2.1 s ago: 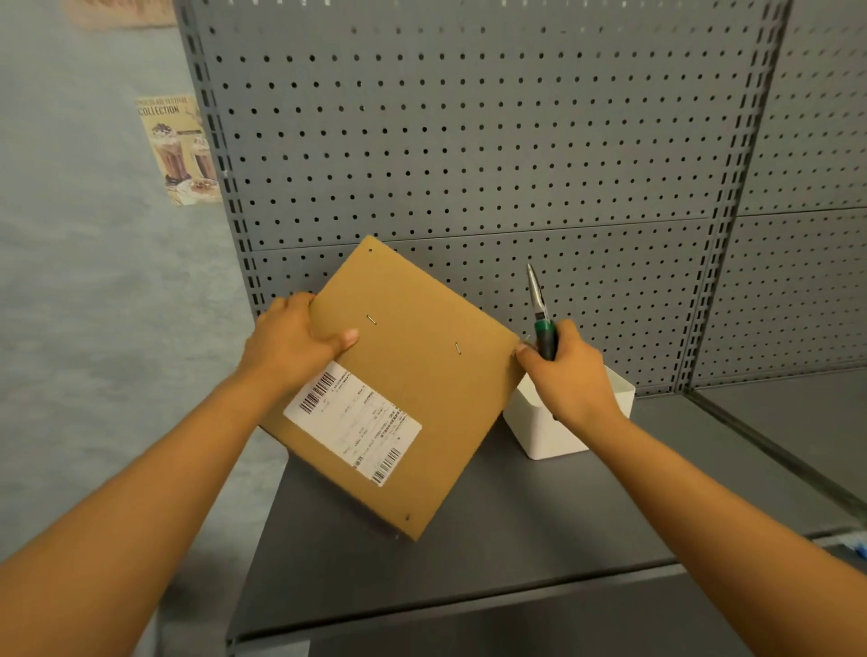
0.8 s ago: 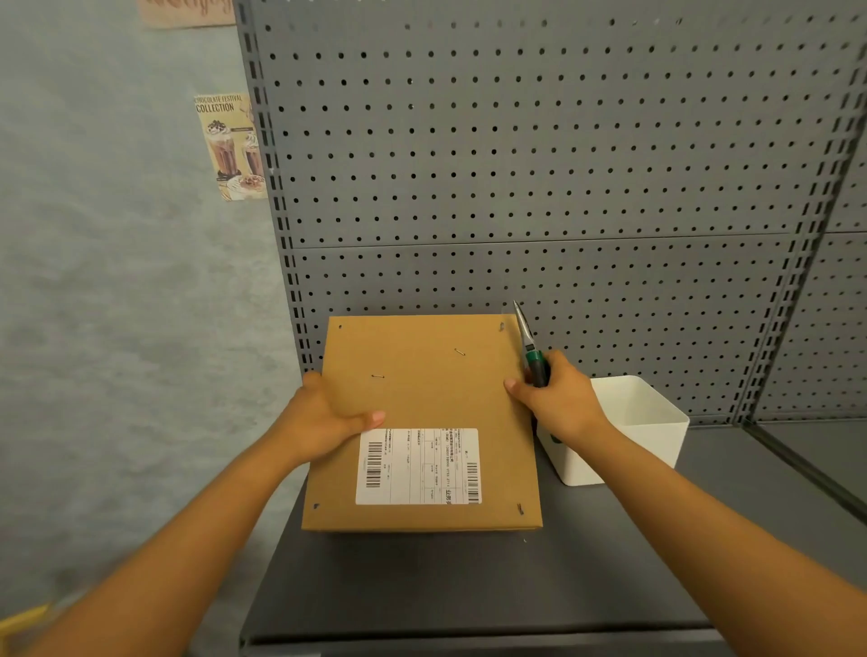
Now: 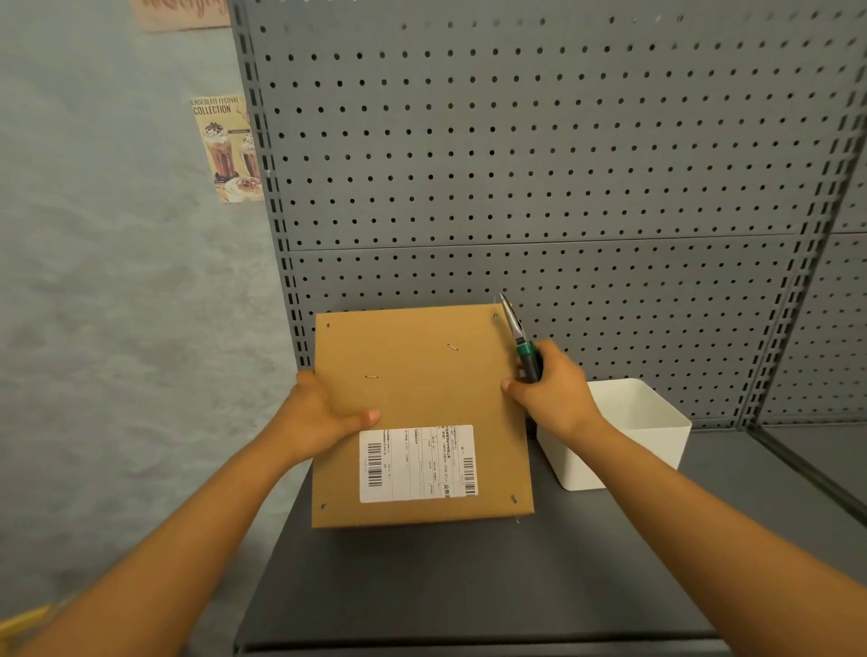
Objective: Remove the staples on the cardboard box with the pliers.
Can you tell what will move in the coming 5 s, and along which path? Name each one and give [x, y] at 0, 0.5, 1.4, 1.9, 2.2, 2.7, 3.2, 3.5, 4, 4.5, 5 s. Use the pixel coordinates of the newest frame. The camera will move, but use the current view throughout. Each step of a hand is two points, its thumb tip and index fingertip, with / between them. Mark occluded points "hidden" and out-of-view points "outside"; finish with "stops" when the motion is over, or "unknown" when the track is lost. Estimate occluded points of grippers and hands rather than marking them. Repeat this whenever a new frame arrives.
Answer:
brown cardboard box with label: [420, 415] [420, 414] [420, 416] [420, 416] [420, 416] [419, 415] [420, 415] [416, 418] [414, 445] [413, 433] [403, 412]
green-handled needle-nose pliers: [522, 344] [522, 351] [544, 347] [544, 341] [546, 336] [537, 349] [523, 355] [523, 359] [519, 384] [523, 382] [526, 383]
left hand: [381, 412]/[324, 369] [441, 393]/[419, 289] [437, 393]/[422, 291] [436, 393]/[423, 291] [436, 393]/[423, 291] [436, 392]/[420, 287] [376, 371]/[310, 358] [381, 395]/[331, 360] [392, 430]/[355, 397] [382, 406]/[349, 379] [379, 387]/[332, 334]
right hand: [503, 379]/[520, 363] [506, 373]/[526, 370] [537, 360]/[556, 354] [539, 353]/[551, 336] [547, 347]/[556, 330] [525, 364]/[542, 362] [506, 371]/[524, 373] [509, 377]/[525, 381] [507, 403]/[520, 401] [513, 399]/[535, 407] [516, 403]/[532, 405]

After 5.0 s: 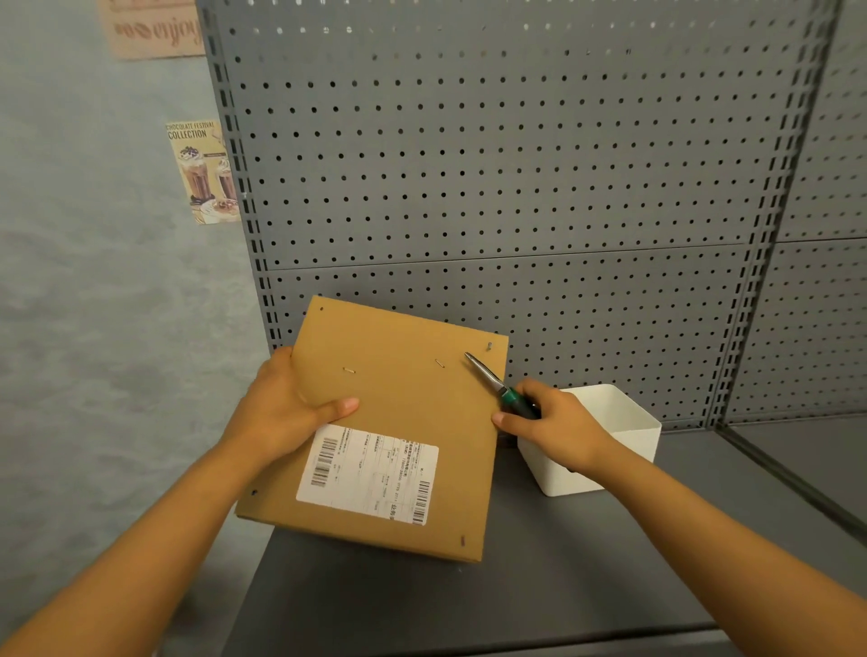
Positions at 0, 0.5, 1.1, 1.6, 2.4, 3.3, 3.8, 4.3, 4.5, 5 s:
brown cardboard box with label: [383, 425] [382, 405] [381, 395] [391, 406] [390, 419] stops
green-handled needle-nose pliers: [503, 392] [492, 390] [525, 388] [496, 403] [549, 392] [558, 367] [557, 360] [551, 352] stops
bent metal staple: [489, 347] [489, 347] [489, 347] [489, 347] [489, 347] [489, 347] [489, 347] [614, 365] stops
left hand: [359, 401]/[311, 351] [367, 397]/[291, 306] [371, 384]/[301, 292] [380, 368]/[311, 290] [374, 388]/[310, 296] [372, 388]/[307, 295] [377, 388]/[312, 293] stops
right hand: [493, 412]/[509, 413] [481, 407]/[499, 406] [517, 404]/[536, 402] [490, 430]/[500, 422] [547, 409]/[556, 397] [574, 385]/[581, 364] [576, 373]/[578, 352] [577, 357]/[570, 339] [574, 353]/[567, 332] [569, 344]/[564, 327]

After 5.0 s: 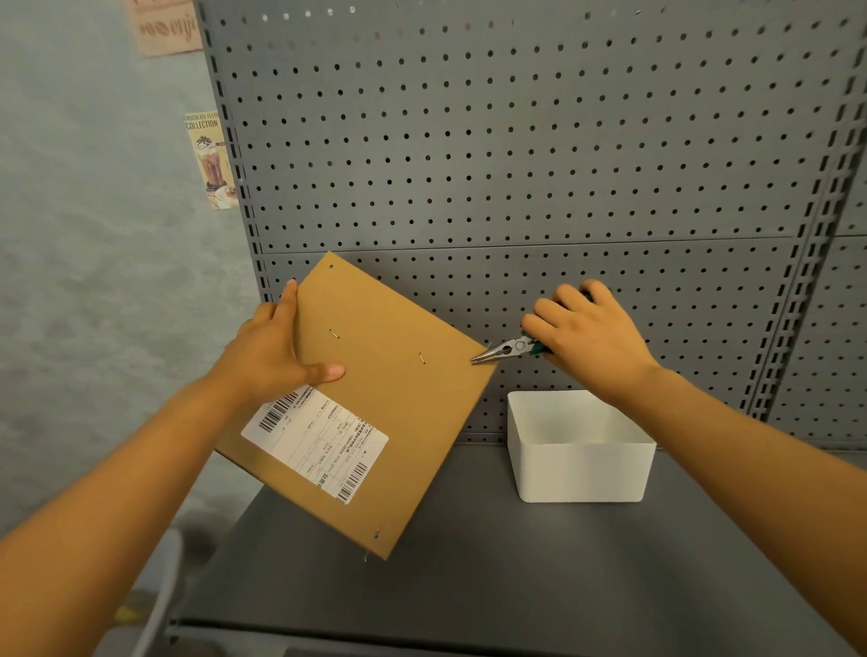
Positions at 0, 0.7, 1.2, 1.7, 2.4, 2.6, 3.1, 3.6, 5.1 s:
brown cardboard box with label: [359, 405] [355, 405] [354, 406] [358, 405] [353, 406] [355, 405] [356, 404] [363, 404] [357, 456]
green-handled needle-nose pliers: [530, 345] [529, 347] [525, 347] [526, 350] [515, 358] [490, 376] [514, 368] [591, 396] [470, 426]
bent metal staple: [474, 362] [472, 361] [467, 363] [472, 367] [458, 378] [435, 401] [454, 368] [568, 396] hidden
left hand: [342, 370]/[289, 276] [337, 370]/[286, 277] [336, 369]/[285, 275] [342, 367]/[291, 273] [337, 368]/[287, 274] [339, 367]/[288, 272] [341, 368]/[288, 277] [345, 377]/[284, 296] [333, 439]/[289, 392]
right hand: [554, 342]/[546, 324] [551, 356]/[553, 335] [554, 343]/[547, 330] [565, 335]/[552, 331] [553, 341]/[537, 337] [522, 355]/[507, 353] [541, 382]/[540, 371] [614, 411]/[611, 410] [451, 444]/[464, 438]

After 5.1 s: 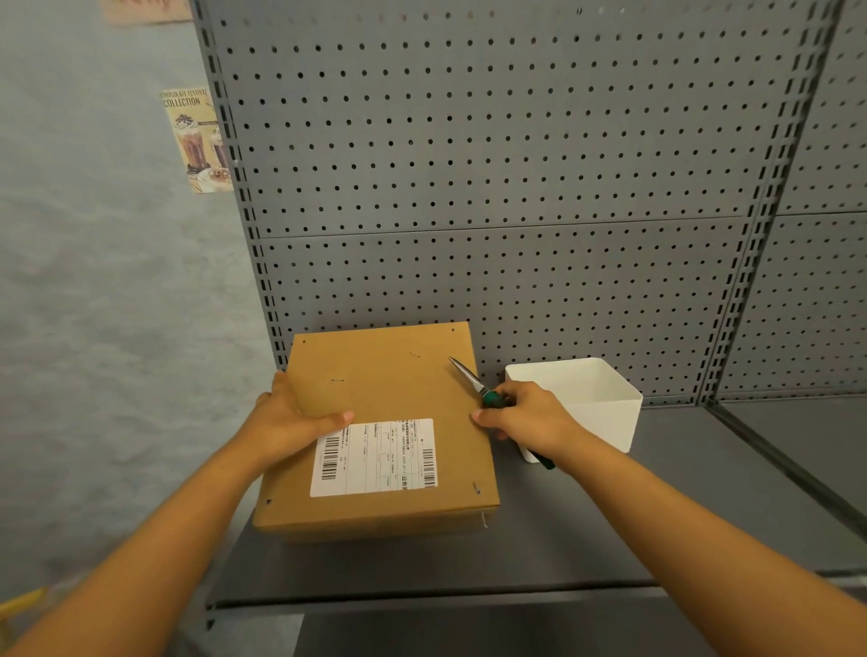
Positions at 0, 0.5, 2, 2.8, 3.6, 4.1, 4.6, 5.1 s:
brown cardboard box with label: [379, 431] [383, 455] [366, 496] [378, 417] [377, 398] stops
green-handled needle-nose pliers: [486, 394] [484, 407] [475, 369] [474, 354] [470, 347] [497, 348] [493, 342] [490, 339]
left hand: [354, 416]/[300, 376] [343, 424]/[286, 406] [326, 420]/[301, 422] [315, 371]/[284, 371] [415, 374]/[398, 273] [416, 374]/[401, 281] stops
right hand: [470, 411]/[480, 406] [469, 425]/[474, 413] [457, 401]/[475, 395] [461, 374]/[473, 364] [461, 362]/[471, 349] [489, 347]/[485, 359] [484, 341]/[479, 357] [479, 340]/[474, 363]

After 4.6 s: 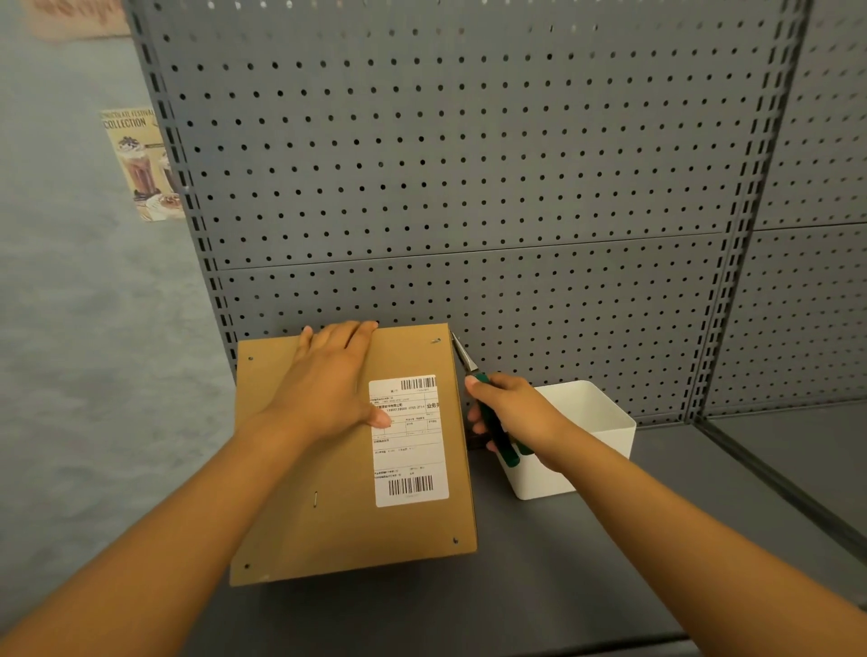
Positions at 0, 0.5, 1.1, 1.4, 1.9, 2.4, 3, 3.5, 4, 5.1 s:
brown cardboard box with label: [351, 450] [351, 450] [353, 444] [352, 444] [351, 445] [351, 446] [353, 441] [353, 439] [355, 438] [374, 504]
green-handled needle-nose pliers: [478, 375] [474, 373] [479, 381] [479, 382] [481, 381] [489, 379] [562, 407] [543, 407] [471, 406] [475, 447]
bent metal staple: [436, 340] [436, 340] [448, 346] [450, 345] [457, 344] [469, 342] [537, 393] hidden hidden hidden
left hand: [395, 420]/[374, 313] [395, 423]/[373, 314] [396, 425]/[381, 315] [394, 428]/[379, 316] [394, 427]/[378, 316] [395, 427]/[376, 316] [397, 417]/[379, 311] [396, 413]/[377, 309] [387, 405]/[354, 320] [313, 464]/[293, 455]
right hand: [469, 375]/[463, 392] [463, 375]/[459, 400] [469, 382]/[467, 407] [469, 382]/[465, 407] [472, 380]/[467, 409] [479, 375]/[468, 406] [558, 414]/[568, 431] [532, 412]/[548, 421] [433, 434]/[463, 413] [452, 458]/[474, 456]

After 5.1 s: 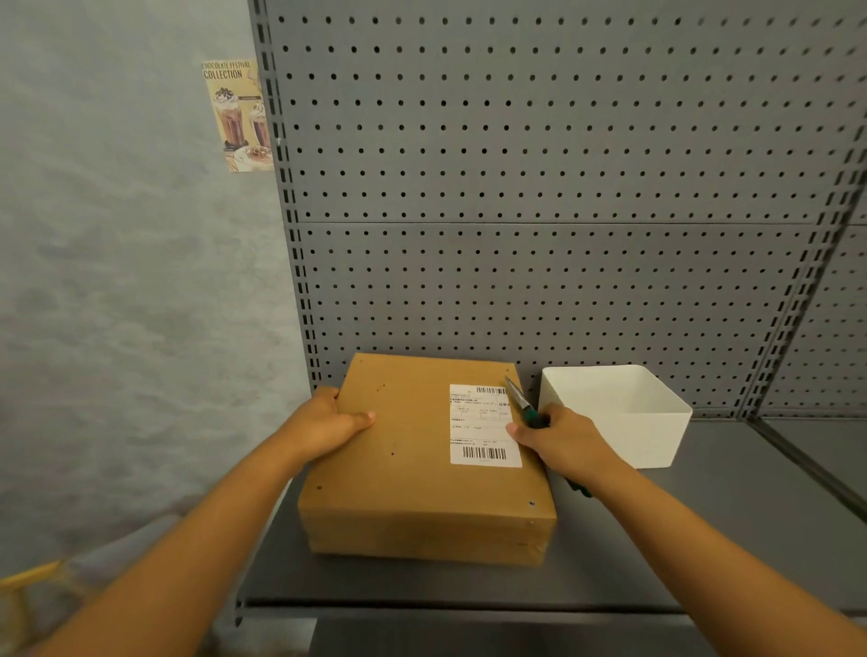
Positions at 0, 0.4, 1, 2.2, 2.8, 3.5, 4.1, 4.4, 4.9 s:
brown cardboard box with label: [429, 454] [430, 466] [427, 503] [437, 501] stops
green-handled needle-nose pliers: [530, 413] [530, 423] [532, 402] [471, 403] stops
left hand: [377, 411]/[358, 401] [368, 422]/[358, 429] [368, 426]/[368, 407] [377, 408]/[378, 397] [381, 405]/[384, 395] stops
right hand: [507, 421]/[526, 422] [507, 429]/[526, 436] [510, 422]/[538, 405] [464, 410]/[468, 407] [476, 405]/[479, 401] [478, 410]/[474, 388] [479, 410]/[465, 389] stops

